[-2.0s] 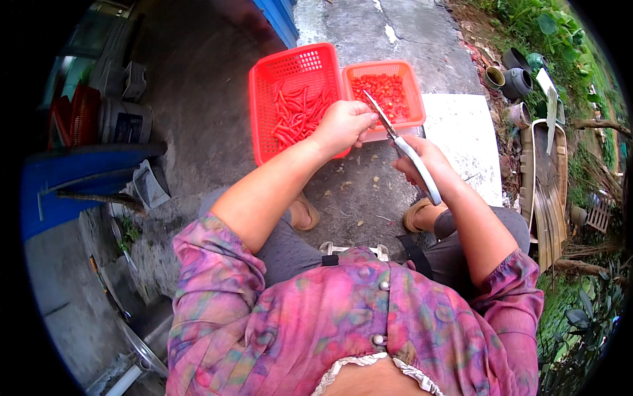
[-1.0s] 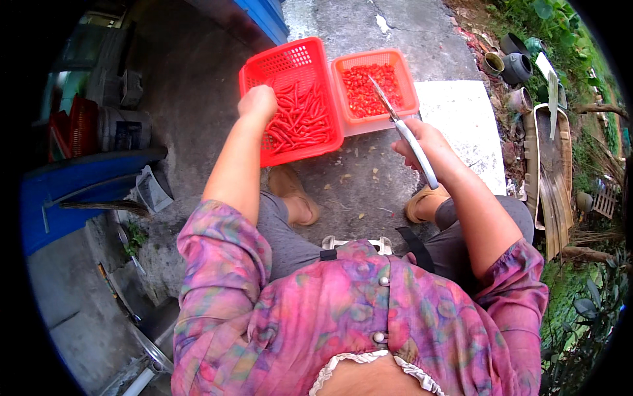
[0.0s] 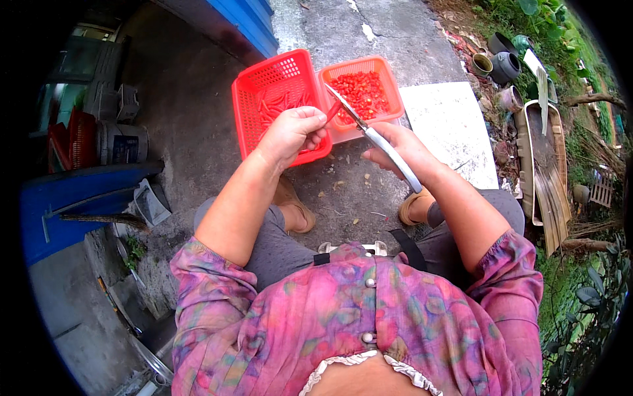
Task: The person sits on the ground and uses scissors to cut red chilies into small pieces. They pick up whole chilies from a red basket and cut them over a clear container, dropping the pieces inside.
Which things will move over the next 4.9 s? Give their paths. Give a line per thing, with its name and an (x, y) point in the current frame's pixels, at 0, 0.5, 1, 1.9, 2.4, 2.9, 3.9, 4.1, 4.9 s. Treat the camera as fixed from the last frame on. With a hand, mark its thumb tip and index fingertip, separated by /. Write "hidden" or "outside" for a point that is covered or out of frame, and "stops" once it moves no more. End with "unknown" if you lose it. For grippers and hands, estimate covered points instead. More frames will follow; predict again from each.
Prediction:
scissors with grey-white handles: (367, 130) (371, 127) (371, 128) (373, 127) (371, 129) (372, 129) (381, 133) stops
left hand: (324, 117)/(326, 122) (326, 114)/(326, 118) (333, 120)/(331, 124) (334, 118)/(336, 121) (339, 119)/(340, 122) (337, 114)/(340, 115) (306, 95)/(310, 87) (379, 36)/(383, 13) (273, 118)/(278, 103)
right hand: (368, 155)/(367, 143) (371, 152)/(370, 139) (376, 157)/(374, 144) (378, 153)/(376, 137) (377, 156)/(374, 136) (377, 154)/(375, 135) (383, 156)/(384, 147) stops

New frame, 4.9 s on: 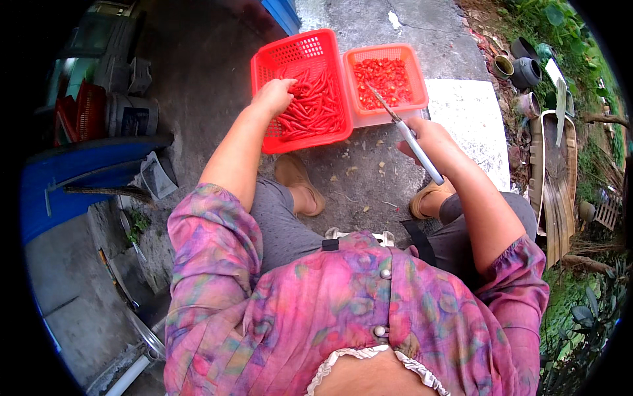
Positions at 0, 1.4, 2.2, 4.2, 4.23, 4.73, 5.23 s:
scissors with grey-white handles: (400, 123) (397, 127) (396, 126) (389, 114) (390, 113) (405, 108) (396, 117)
small bunch of red chilies: hidden hidden hidden (382, 150) (382, 150) (355, 91) (363, 97)
left hand: (290, 97)/(296, 82) (318, 129)/(321, 119) (294, 104)/(290, 102) (384, 159)/(387, 157) (385, 157)/(387, 157) (351, 94)/(350, 107) (358, 100)/(351, 110)
right hand: (400, 146)/(404, 133) (401, 149)/(408, 136) (399, 149)/(407, 135) (389, 142)/(387, 118) (389, 141)/(388, 117) (392, 131)/(396, 111) (393, 142)/(393, 119)

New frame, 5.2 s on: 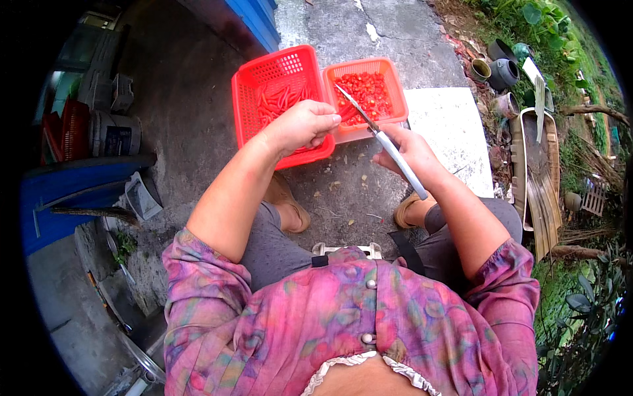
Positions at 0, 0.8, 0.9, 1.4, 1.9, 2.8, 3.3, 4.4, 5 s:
left hand: (340, 117)/(333, 128) (345, 114)/(338, 125) (344, 112)/(337, 123) (348, 112)/(341, 124) (341, 109)/(337, 121) (339, 103)/(338, 115) (344, 109)/(342, 122) (349, 112)/(349, 123) (353, 109)/(352, 123)
right hand: (376, 158)/(375, 135) (380, 160)/(378, 137) (381, 162)/(379, 140) (380, 159)/(376, 138) (383, 161)/(383, 146) (383, 160)/(379, 140) (383, 162)/(380, 144) stops

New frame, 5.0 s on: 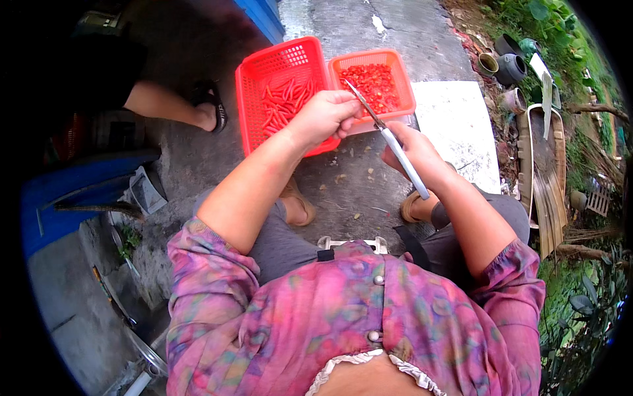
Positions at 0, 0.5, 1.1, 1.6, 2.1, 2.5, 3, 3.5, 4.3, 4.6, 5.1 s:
scissors with grey-white handles: (384, 130) (389, 128) (400, 120) (395, 123) (392, 125) (387, 118) (381, 121) (384, 122) stops
small bunch of red chilies: hidden hidden hidden hidden hidden (311, 80) (349, 112) (350, 97) (350, 91) (357, 103) (351, 94)
left hand: (360, 101)/(358, 115) (362, 101)/(361, 115) (307, 79)/(305, 81) (295, 94)/(286, 91) (292, 94)/(287, 91) (304, 81)/(305, 87) (339, 115)/(342, 120) (341, 102)/(345, 107) (346, 99)/(349, 104) (357, 106)/(359, 113) (350, 99)/(353, 106)
right hand: (385, 156)/(384, 137) (386, 154)/(383, 136) (391, 145)/(392, 134) (389, 149)/(391, 136) (388, 151)/(391, 139) (384, 147)/(388, 129) (376, 149)/(376, 128) (378, 149)/(380, 124) (386, 149)/(385, 129) (384, 155)/(383, 136) (387, 153)/(387, 137)

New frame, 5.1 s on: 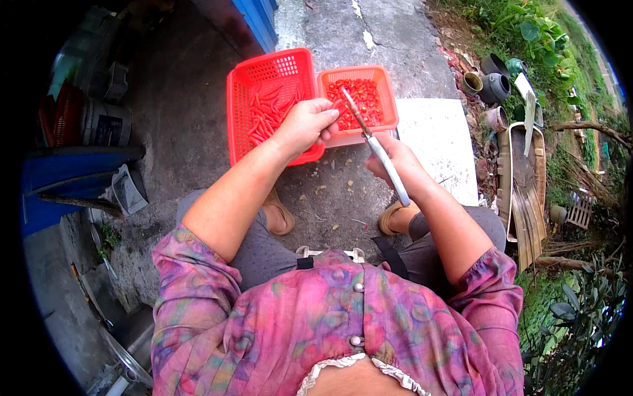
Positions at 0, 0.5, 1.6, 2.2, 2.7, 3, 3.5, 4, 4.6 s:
small bunch of red chilies: (337, 107) (343, 113) (344, 116) (337, 112) (341, 113) (343, 117) (340, 117) (350, 120) hidden
left hand: (336, 112)/(339, 119) (340, 115)/(341, 122) (338, 113)/(341, 118) (334, 109)/(335, 118) (337, 114)/(339, 123) (339, 114)/(342, 121) (338, 116)/(339, 123) (349, 120)/(345, 132) (271, 101)/(271, 103)

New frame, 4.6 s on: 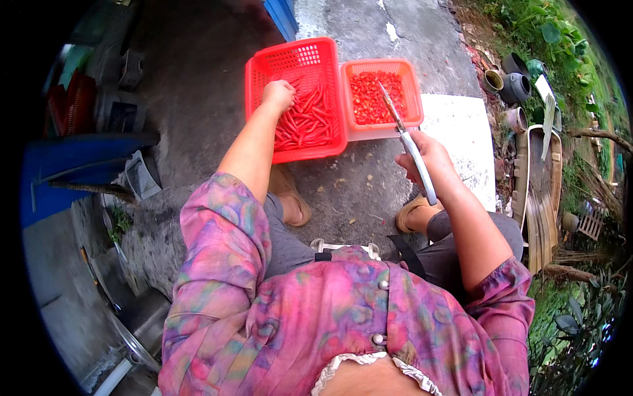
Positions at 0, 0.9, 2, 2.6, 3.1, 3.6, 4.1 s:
left hand: (293, 90)/(293, 92) (284, 97)/(282, 93) (365, 112)/(368, 112) (368, 109)/(369, 111) (370, 109)/(369, 114) (370, 106)/(369, 113) (364, 105)/(366, 106)

